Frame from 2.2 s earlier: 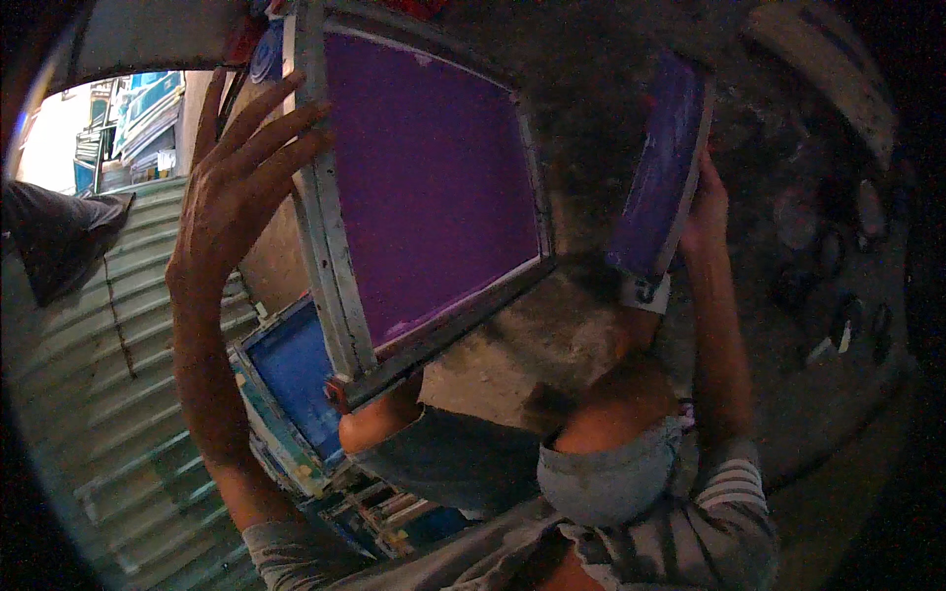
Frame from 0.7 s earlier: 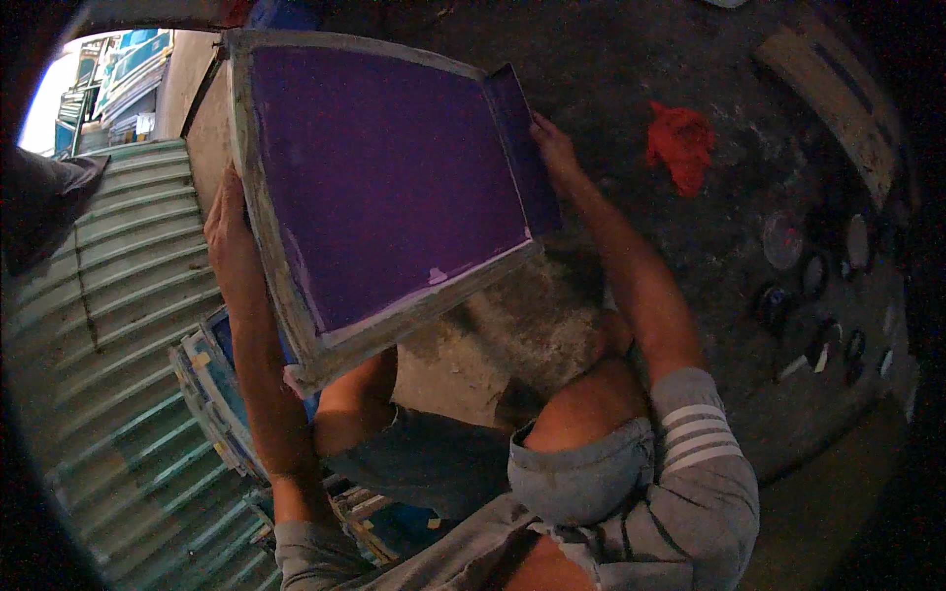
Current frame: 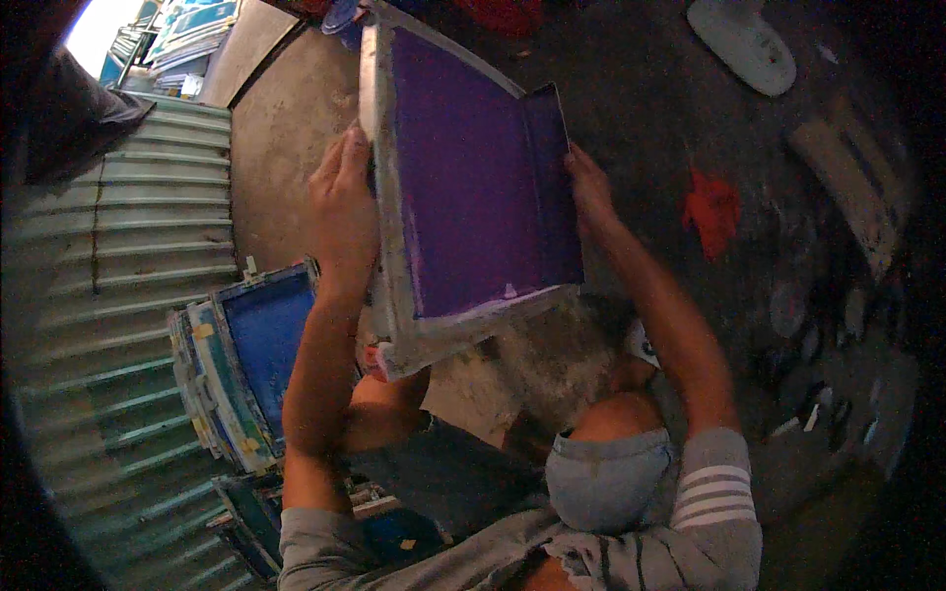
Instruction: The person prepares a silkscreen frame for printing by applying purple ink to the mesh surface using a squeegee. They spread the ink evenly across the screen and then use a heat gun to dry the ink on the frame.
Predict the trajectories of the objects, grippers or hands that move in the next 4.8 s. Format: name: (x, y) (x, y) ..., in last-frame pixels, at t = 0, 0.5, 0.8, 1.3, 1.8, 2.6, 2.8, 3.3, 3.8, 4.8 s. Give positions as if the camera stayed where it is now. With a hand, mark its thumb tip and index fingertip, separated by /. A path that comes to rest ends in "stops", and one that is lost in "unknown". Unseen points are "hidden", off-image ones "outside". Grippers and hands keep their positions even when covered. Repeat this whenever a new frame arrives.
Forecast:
silkscreen frame with purple mesh: (461, 185) (466, 181) (463, 185) (461, 191) (484, 197) (479, 207) (478, 206) (464, 204) (460, 197) (481, 188)
long purple-coated squeegee: (553, 185) (513, 171) (494, 154) (502, 150) (587, 191) (564, 203) (557, 200) (516, 189) (485, 166) (570, 197)
left hand: (353, 138)/(360, 130) (385, 131)/(396, 106) (401, 125)/(412, 100) (414, 116)/(417, 93) (365, 139)/(364, 108) (348, 140)/(351, 110) (358, 137)/(360, 108) (384, 126)/(380, 99) (392, 119)/(386, 91) (353, 137)/(355, 110)
right hand: (564, 158)/(558, 143) (531, 122)/(516, 105) (514, 81)/(490, 76) (536, 64)/(502, 65) (603, 165)/(590, 155) (577, 180)/(571, 167) (572, 174)/(562, 162) (538, 133)/(511, 126) (510, 87)/(483, 82) (585, 177)/(575, 167)

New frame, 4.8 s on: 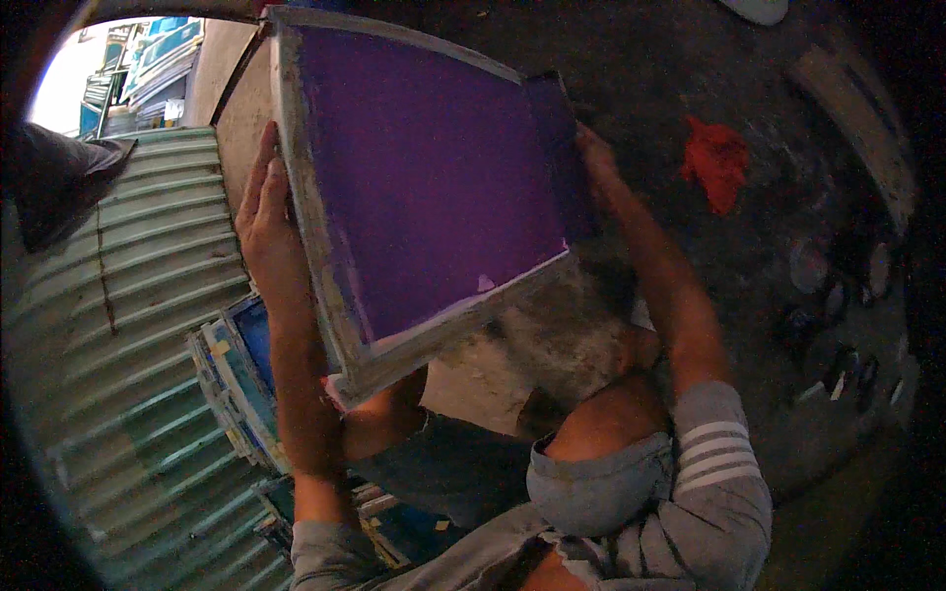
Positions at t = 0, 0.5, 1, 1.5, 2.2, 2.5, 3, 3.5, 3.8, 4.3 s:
silkscreen frame with purple mesh: (426, 177) (411, 186) (417, 185) (420, 175) (419, 170) (435, 111) (518, 153) (563, 169) (583, 186) (577, 173)
long purple-coated squeegee: (562, 157) (482, 144) (417, 138) (474, 122) (735, 224) (725, 219) (620, 182) (587, 164) stops
left hand: (269, 162)/(273, 128) (289, 156)/(287, 119) (311, 138)/(307, 98) (314, 131)/(311, 94) (255, 123)/(270, 72) (322, 61)/(283, 44) (404, 76)/(371, 58) (518, 51)/outside (568, 61)/outside (545, 47)/outside
right hand: (574, 133)/(563, 123) (482, 95)/(462, 86) (408, 56)/(405, 52) (498, 32)/(462, 35) (769, 222)/(749, 202) (760, 217)/(741, 197) (643, 162)/(632, 148) (604, 155)/(602, 140) (599, 149)/(600, 133) (604, 147)/(601, 132)

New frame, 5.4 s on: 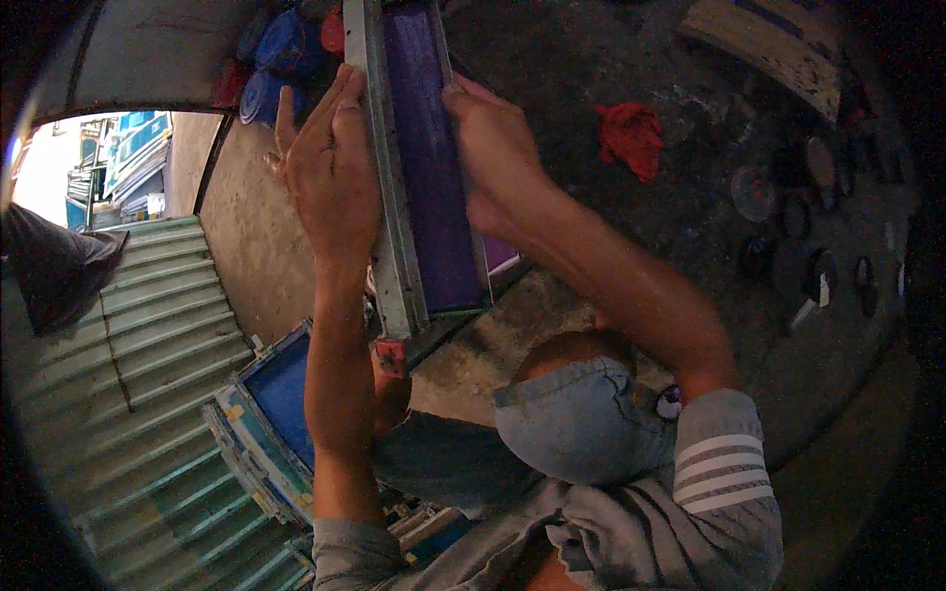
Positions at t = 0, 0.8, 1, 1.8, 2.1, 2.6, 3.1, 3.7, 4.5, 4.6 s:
silkscreen frame with purple mesh: (414, 163) (430, 184) (434, 183) (439, 189) (423, 186) (392, 184) (383, 191) (409, 185) (397, 208) (402, 205)
long purple-coated squeegee: (436, 155) (529, 179) (521, 181) (519, 178) (500, 170) (425, 166) (412, 177) (631, 184) (568, 188) (558, 185)
left hand: (350, 109)/(358, 77) (321, 128)/(334, 93) (332, 129)/(342, 80) (352, 117)/(368, 66) (334, 122)/(347, 79) (333, 118)/(339, 88) (315, 130)/(321, 101) (272, 159)/(321, 121) (277, 190)/(286, 212) (279, 198)/(294, 217)
right hand: (447, 94)/(419, 81) (541, 158)/(540, 150) (533, 162)/(533, 153) (525, 157)/(526, 148) (511, 142)/(508, 132) (440, 109)/(421, 99) (442, 104)/(419, 100) (665, 159)/(642, 151) (588, 163)/(576, 155) (576, 165)/(567, 156)

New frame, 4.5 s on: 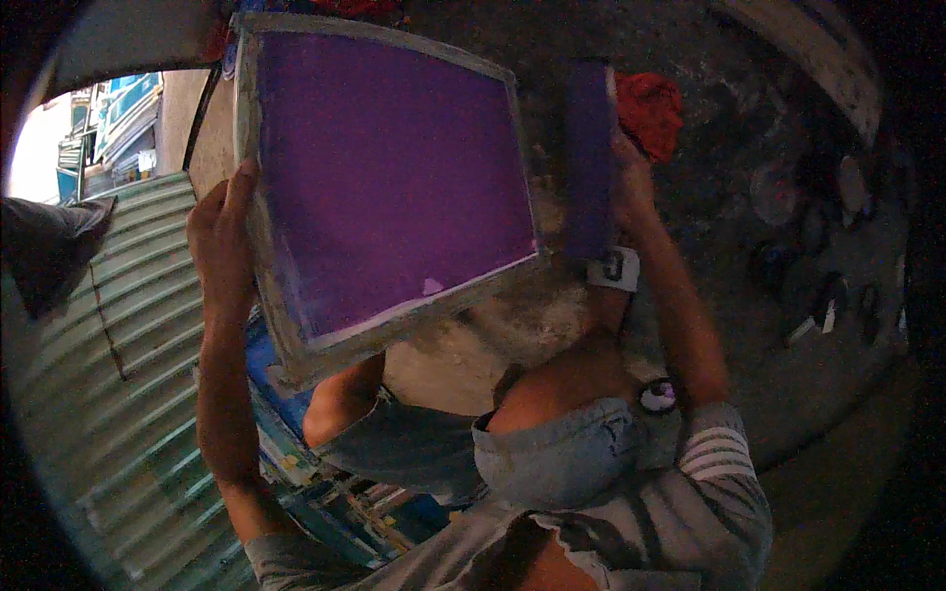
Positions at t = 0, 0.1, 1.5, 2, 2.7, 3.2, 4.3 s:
silkscreen frame with purple mesh: (392, 177) (399, 174) (407, 210) (403, 187) (409, 182) (403, 184) (422, 197)
long purple-coated squeegee: (593, 160) (581, 154) (444, 181) (484, 144) (557, 161) (509, 150) (626, 139)
left hand: (245, 163)/(261, 184) (249, 171)/(270, 189) (249, 179)/(290, 142) (239, 187)/(278, 149) (232, 214)/(266, 179) (239, 206)/(281, 161) (218, 203)/(260, 161)
right hand: (619, 136)/(605, 124) (604, 135)/(594, 122) (461, 119)/(444, 111) (501, 65)/(475, 65) (571, 133)/(571, 119) (525, 126)/(521, 111) (685, 121)/(675, 107)

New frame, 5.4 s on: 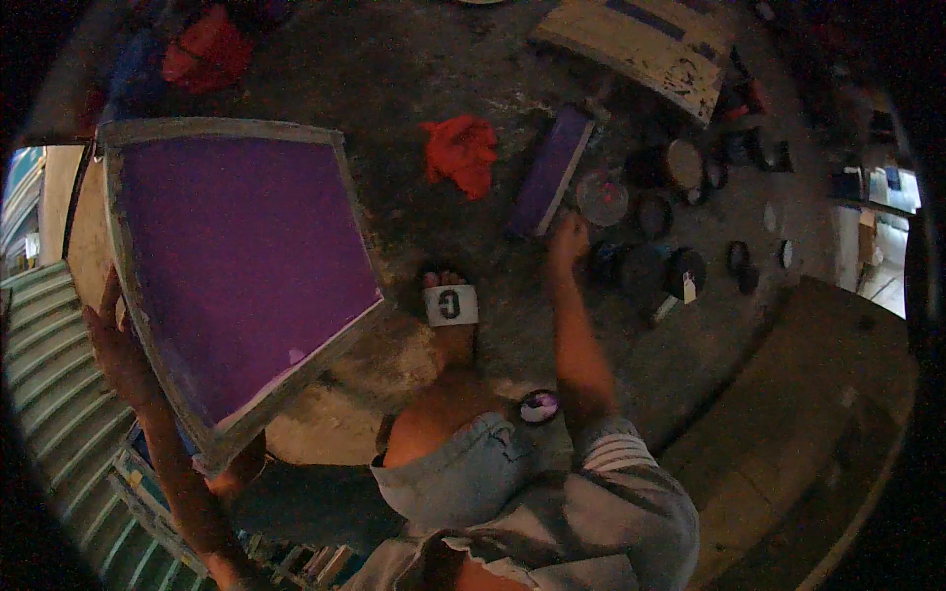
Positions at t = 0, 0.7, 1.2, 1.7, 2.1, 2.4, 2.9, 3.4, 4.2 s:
silkscreen frame with purple mesh: (244, 259) (238, 292) (246, 326) (228, 327) stops
long purple-coated squeegee: (554, 170) (560, 178) (561, 171) (573, 179) (587, 211) (567, 215) (524, 212) (513, 223) (535, 170)
red rag: (461, 152) (461, 152) (461, 152) (461, 152) (461, 152) (458, 150) (458, 143) (456, 133) (467, 166)
left hand: (84, 311)/(110, 273) (130, 331)/(113, 313) (134, 389)/(140, 374) (370, 107)/(358, 108) (482, 175)/(474, 179) (444, 167)/(444, 170) (448, 153)/(445, 146) (460, 137)/(457, 135) (501, 225)/(495, 230)
right hand: (567, 213)/(559, 218) (513, 248)/(505, 253) (573, 217)/(571, 216) (579, 206)/(576, 199) (580, 244)/(581, 235) (572, 244)/(574, 236) (544, 245)/(542, 236) (539, 257)/(537, 246) (554, 195)/(552, 186)

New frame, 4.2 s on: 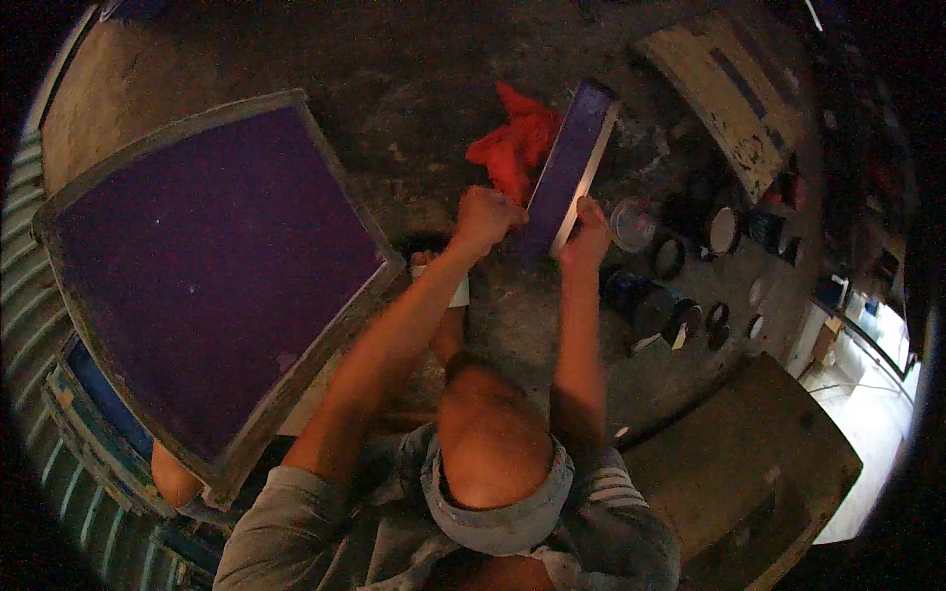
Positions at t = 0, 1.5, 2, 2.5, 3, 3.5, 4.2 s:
silkscreen frame with purple mesh: (214, 273) (214, 273) (214, 273) (233, 284) (96, 147) (103, 209) (144, 227)
red rag: (514, 145) (524, 174) stops
left hand: (524, 214)/(516, 216) (447, 265)/(449, 256) (374, 442)/(356, 415) (155, 336)/(164, 327) unknown
right hand: (582, 202)/(581, 191) (655, 145)/(651, 135) (527, 258)/(525, 249) (508, 196)/(502, 192) outside outside (581, 37)/(571, 28)

